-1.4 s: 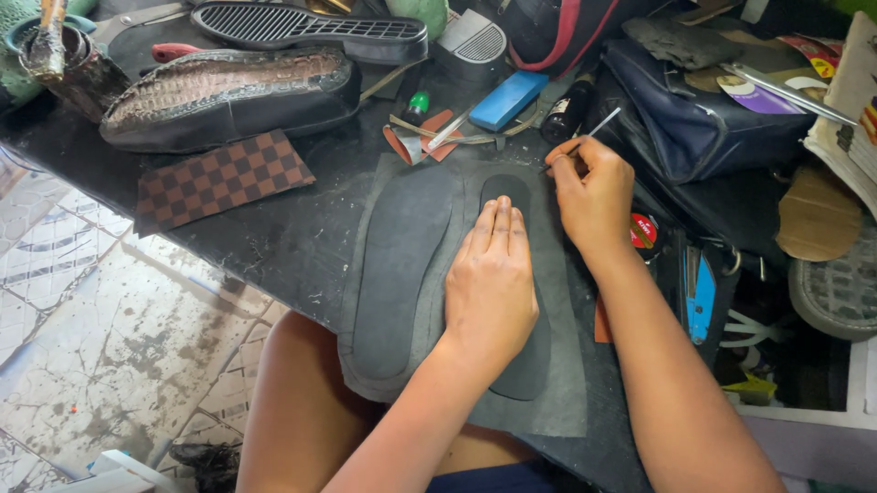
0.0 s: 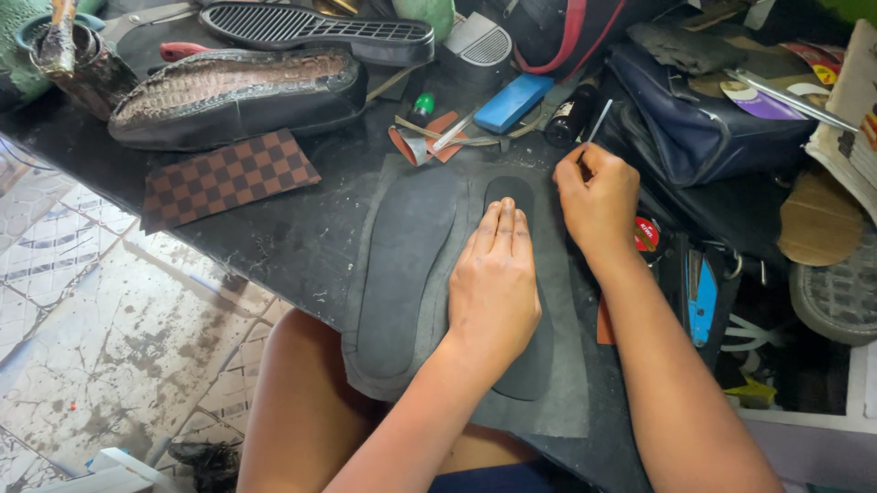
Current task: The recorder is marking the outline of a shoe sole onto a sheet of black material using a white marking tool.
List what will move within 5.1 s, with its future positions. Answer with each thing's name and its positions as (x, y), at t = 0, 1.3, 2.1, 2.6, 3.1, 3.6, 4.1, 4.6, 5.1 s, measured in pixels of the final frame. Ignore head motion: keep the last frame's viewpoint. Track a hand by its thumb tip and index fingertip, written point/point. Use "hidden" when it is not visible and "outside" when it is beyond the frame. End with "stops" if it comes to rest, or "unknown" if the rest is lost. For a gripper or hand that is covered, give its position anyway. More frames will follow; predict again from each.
thin white marking pen: (589, 140) (599, 175) (602, 175) (600, 179) (601, 181) (600, 183) (599, 187) stops
left hand: (517, 270)/(513, 211) (531, 255)/(521, 213) (510, 258)/(519, 212) (511, 258)/(520, 211) (512, 258)/(519, 212) (519, 252)/(522, 213) (514, 254)/(519, 212) stops
right hand: (567, 160)/(563, 172) (577, 182)/(570, 179) (575, 186)/(572, 187) (577, 187)/(571, 189) (576, 193)/(568, 193) (574, 196)/(567, 201) (577, 195)/(568, 196) (573, 201)/(568, 205) (571, 206)/(564, 210)

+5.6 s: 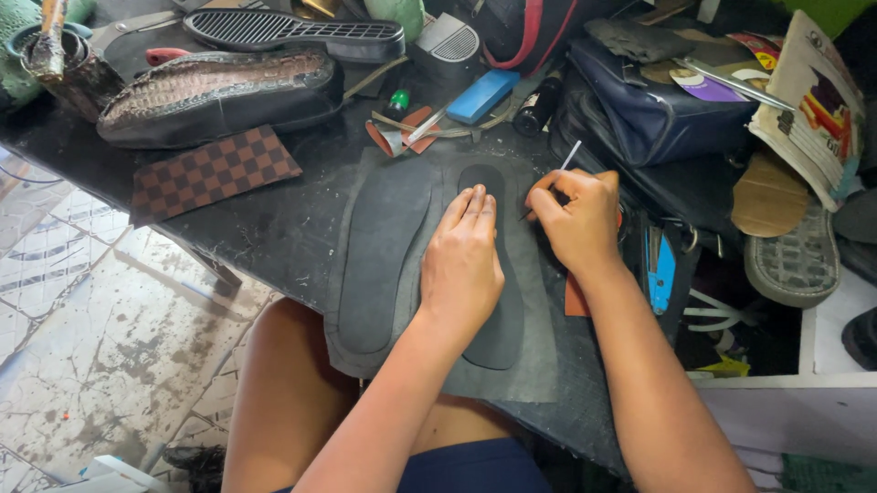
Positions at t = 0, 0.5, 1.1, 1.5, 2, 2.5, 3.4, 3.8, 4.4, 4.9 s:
thin white marking pen: (556, 175) (580, 166) (569, 204) stops
right hand: (537, 192)/(530, 195) (553, 169)/(544, 171) (540, 207)/(535, 207) (540, 210)/(533, 214) (542, 210)/(534, 213) (543, 211)/(533, 218) (544, 212)/(535, 221) (542, 214)/(534, 226) stops

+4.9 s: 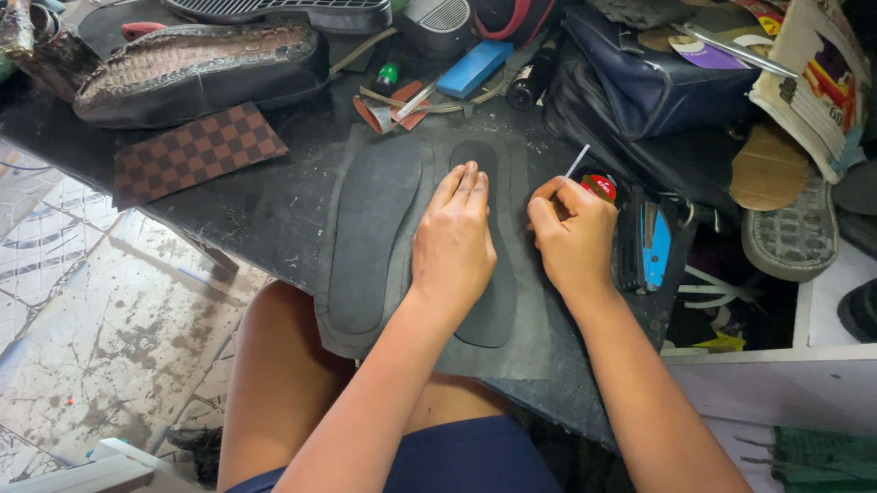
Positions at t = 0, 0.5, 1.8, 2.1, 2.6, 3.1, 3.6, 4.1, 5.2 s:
thin white marking pen: (563, 182) (560, 182) (555, 185) (555, 187) (576, 178) (591, 244) (580, 246) (580, 244) (583, 252)
right hand: (539, 197)/(532, 207) (539, 198)/(531, 208) (540, 205)/(529, 218) (540, 206)/(529, 219) (553, 207)/(539, 221) (554, 250)/(549, 248) (557, 256)/(548, 256) (556, 257)/(547, 259) (556, 265)/(549, 269)

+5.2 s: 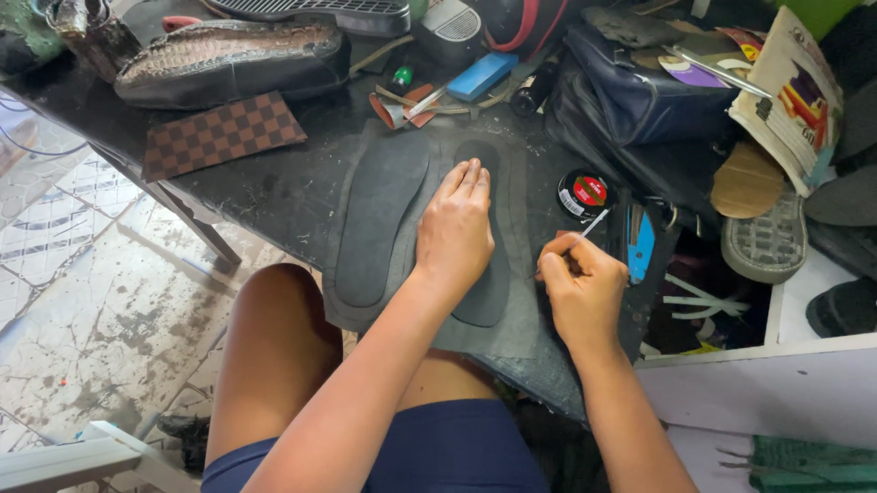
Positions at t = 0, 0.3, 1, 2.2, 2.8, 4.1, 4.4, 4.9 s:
thin white marking pen: (575, 242) (575, 243) (587, 288) (578, 291) (567, 298) (565, 336) (563, 339) (553, 342)
right hand: (551, 253)/(545, 257) (550, 257)/(542, 263) (556, 286)/(547, 287) (551, 293)/(541, 294) (548, 303)/(537, 304) (539, 330)/(533, 330) (537, 332)/(531, 332) (531, 336)/(523, 336)

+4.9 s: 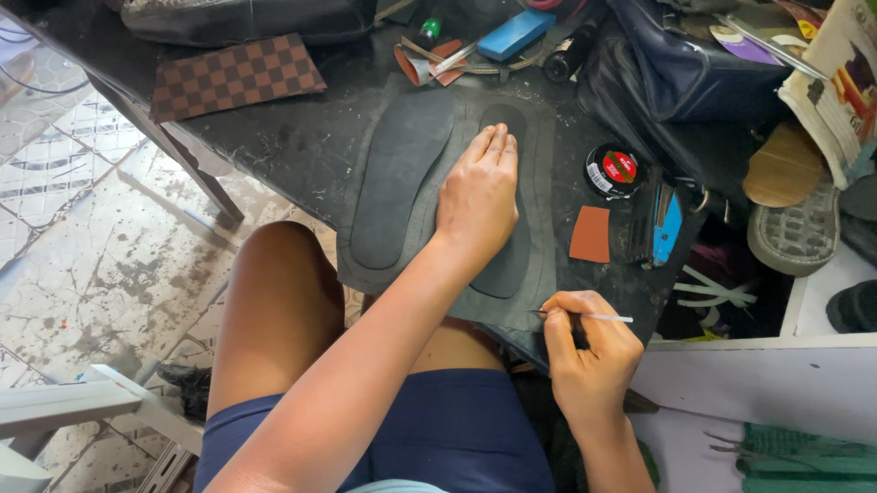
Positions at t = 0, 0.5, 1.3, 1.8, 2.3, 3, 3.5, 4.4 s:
thin white marking pen: (582, 315) (583, 315) (567, 324) (566, 324) (610, 318) (547, 330) (544, 327) (523, 326)
right hand: (559, 307)/(551, 307) (559, 305)/(553, 307) (543, 312)/(537, 314) (542, 312)/(536, 311) (566, 306)/(552, 307) (519, 315)/(515, 313) (521, 317)/(513, 314) (493, 309)/(492, 307)

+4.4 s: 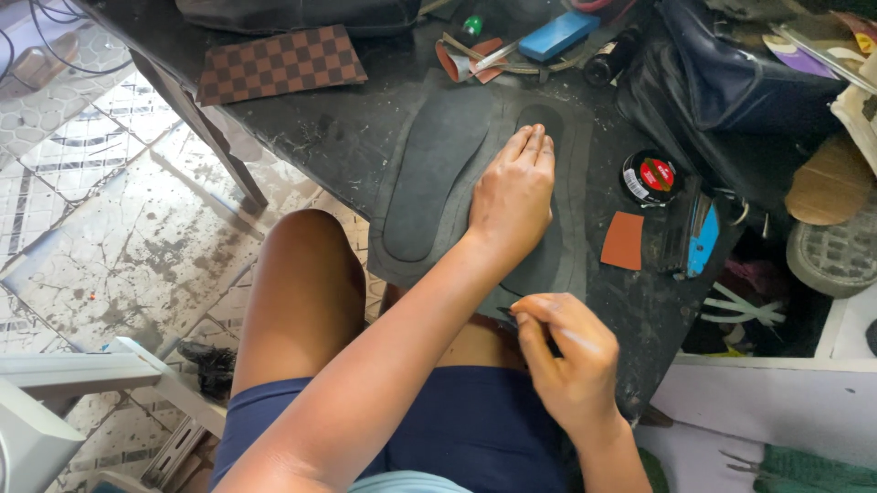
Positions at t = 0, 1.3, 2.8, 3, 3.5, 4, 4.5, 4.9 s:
thin white marking pen: (555, 330) (623, 219) (504, 246) (502, 246) (500, 238) (501, 233) (503, 227) (504, 222)
left hand: (533, 182)/(545, 136) (573, 323)/(562, 277) (625, 387)/(568, 292) (626, 388)/(570, 291) (624, 386)/(569, 283) stops
right hand: (525, 311)/(524, 309) (597, 224)/(575, 227) (502, 293)/(494, 290) (501, 290)/(492, 287) (494, 282)/(485, 283) (492, 274)/(485, 276) (489, 267)/(476, 264) (489, 265)/(477, 262)

